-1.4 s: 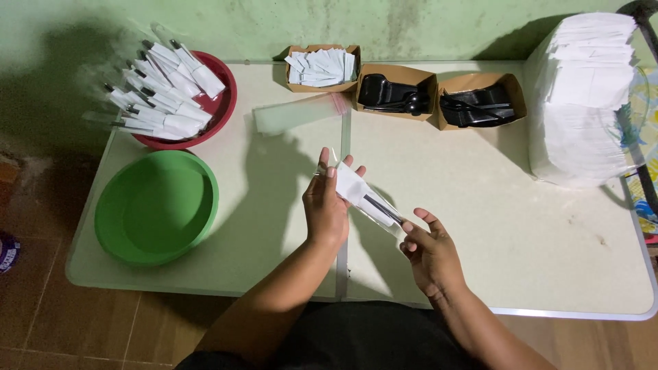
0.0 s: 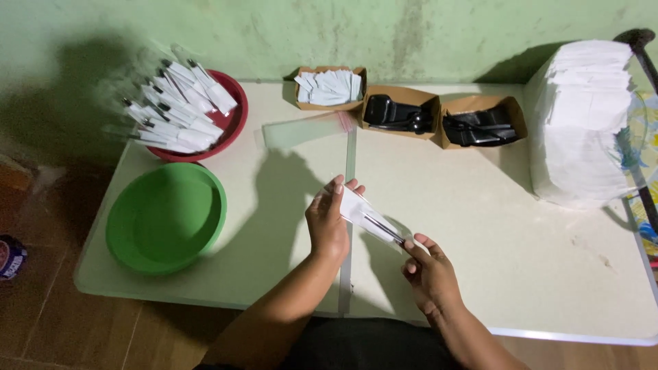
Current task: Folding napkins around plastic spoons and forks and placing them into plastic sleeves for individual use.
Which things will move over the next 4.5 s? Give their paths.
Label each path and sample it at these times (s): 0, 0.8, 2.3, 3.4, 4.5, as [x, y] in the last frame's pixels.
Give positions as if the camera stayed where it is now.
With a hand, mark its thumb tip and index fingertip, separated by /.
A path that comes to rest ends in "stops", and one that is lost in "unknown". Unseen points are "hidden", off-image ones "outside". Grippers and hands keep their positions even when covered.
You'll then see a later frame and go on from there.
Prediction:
clear plastic sleeve with napkin-wrapped black cutlery: [370, 218] [370, 210] [332, 204] [347, 206] [396, 250]
left hand: [340, 187]/[344, 181] [348, 193]/[335, 176] [310, 204]/[320, 187] [308, 204]/[318, 178] [368, 245]/[379, 216]
right hand: [408, 244]/[418, 237] [413, 238]/[432, 215] [348, 94]/[349, 90] [456, 234]/[454, 234] [423, 263]/[424, 242]

